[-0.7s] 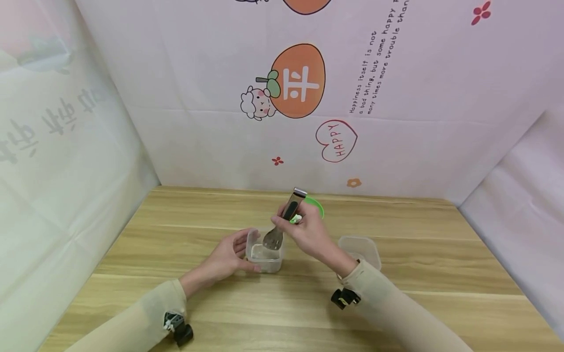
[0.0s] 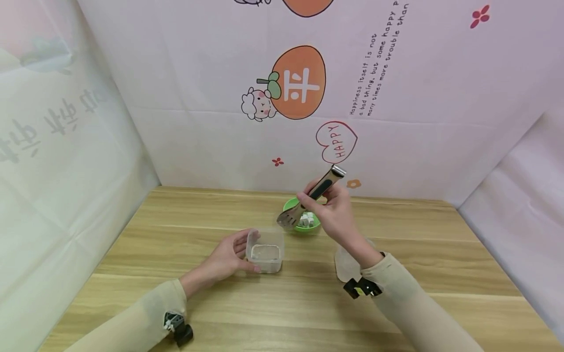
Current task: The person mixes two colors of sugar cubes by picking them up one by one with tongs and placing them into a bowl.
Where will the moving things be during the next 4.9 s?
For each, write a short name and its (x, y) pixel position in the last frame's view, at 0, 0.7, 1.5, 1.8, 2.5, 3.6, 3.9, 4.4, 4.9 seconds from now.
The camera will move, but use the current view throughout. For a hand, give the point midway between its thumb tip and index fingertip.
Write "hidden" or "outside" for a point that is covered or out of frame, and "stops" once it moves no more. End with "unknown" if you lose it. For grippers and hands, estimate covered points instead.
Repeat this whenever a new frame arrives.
metal tongs with black grip: (310, 197) (327, 189) (332, 191) (328, 189) (313, 200) (277, 226) stops
right hand: (307, 196) (327, 185) (330, 186) (327, 186) (307, 201) (272, 226) stops

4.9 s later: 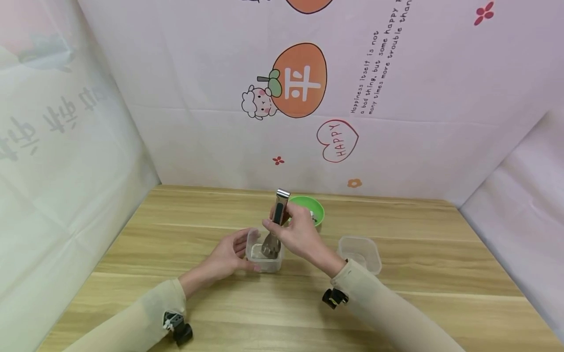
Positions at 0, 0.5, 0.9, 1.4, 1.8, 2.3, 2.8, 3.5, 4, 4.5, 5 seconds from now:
metal tongs with black grip: (277, 222) (278, 224) (281, 222) (290, 213) (303, 199) (319, 189) (326, 185) (327, 188) (308, 204) (288, 223) (280, 228)
right hand: (273, 223) (274, 223) (276, 221) (284, 210) (297, 198) (316, 184) (325, 181) (325, 183) (303, 204) (283, 221) (276, 227)

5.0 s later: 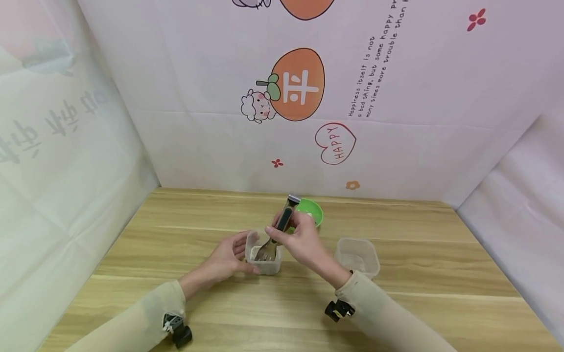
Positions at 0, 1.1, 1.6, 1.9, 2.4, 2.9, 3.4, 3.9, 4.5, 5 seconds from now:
metal tongs with black grip: (279, 229) (281, 227) (282, 228) (286, 224) (295, 215) (309, 201) (320, 191) (321, 189) (320, 189) (317, 193)
right hand: (275, 228) (276, 226) (278, 226) (282, 222) (290, 213) (306, 197) (319, 186) (320, 184) (319, 184) (314, 189)

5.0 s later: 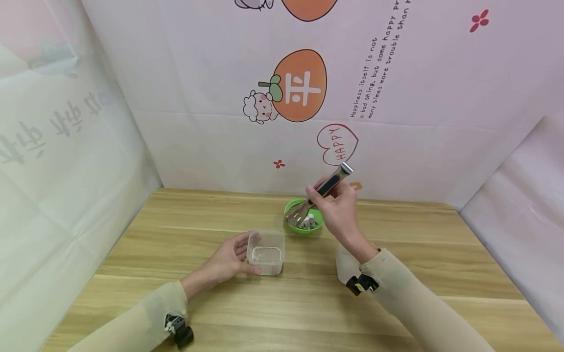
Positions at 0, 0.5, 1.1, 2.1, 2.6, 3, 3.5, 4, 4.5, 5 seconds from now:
metal tongs with black grip: (319, 194) (308, 202) (291, 220) (277, 228) (275, 231) (277, 229) (277, 230) (284, 223) (289, 215) (303, 201)
right hand: (316, 190) (304, 199) (286, 218) (274, 227) (271, 229) (273, 226) (273, 227) (280, 221) (286, 211) (302, 195)

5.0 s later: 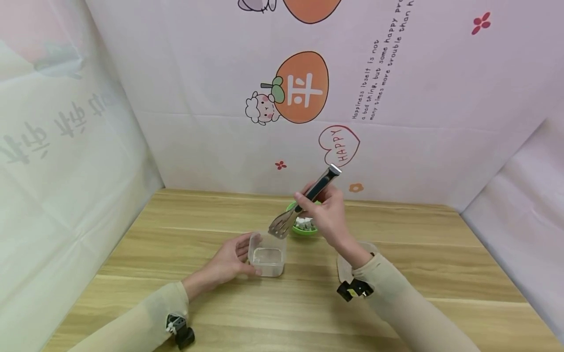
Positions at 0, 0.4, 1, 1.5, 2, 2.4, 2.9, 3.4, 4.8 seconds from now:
metal tongs with black grip: (305, 201) (322, 190) (329, 185) (327, 187) (329, 189) (325, 191) (314, 199) (299, 210) (278, 226)
right hand: (304, 196) (321, 184) (329, 179) (326, 182) (327, 183) (323, 186) (311, 197) (295, 208) (274, 227)

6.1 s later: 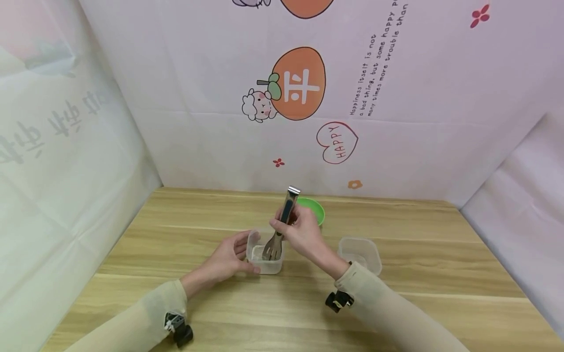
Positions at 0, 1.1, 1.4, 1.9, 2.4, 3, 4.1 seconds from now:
metal tongs with black grip: (283, 223) (309, 197) (322, 190) (333, 182) (332, 179) (332, 181) (320, 210)
right hand: (279, 222) (308, 190) (322, 183) (330, 176) (331, 173) (331, 176) (316, 202)

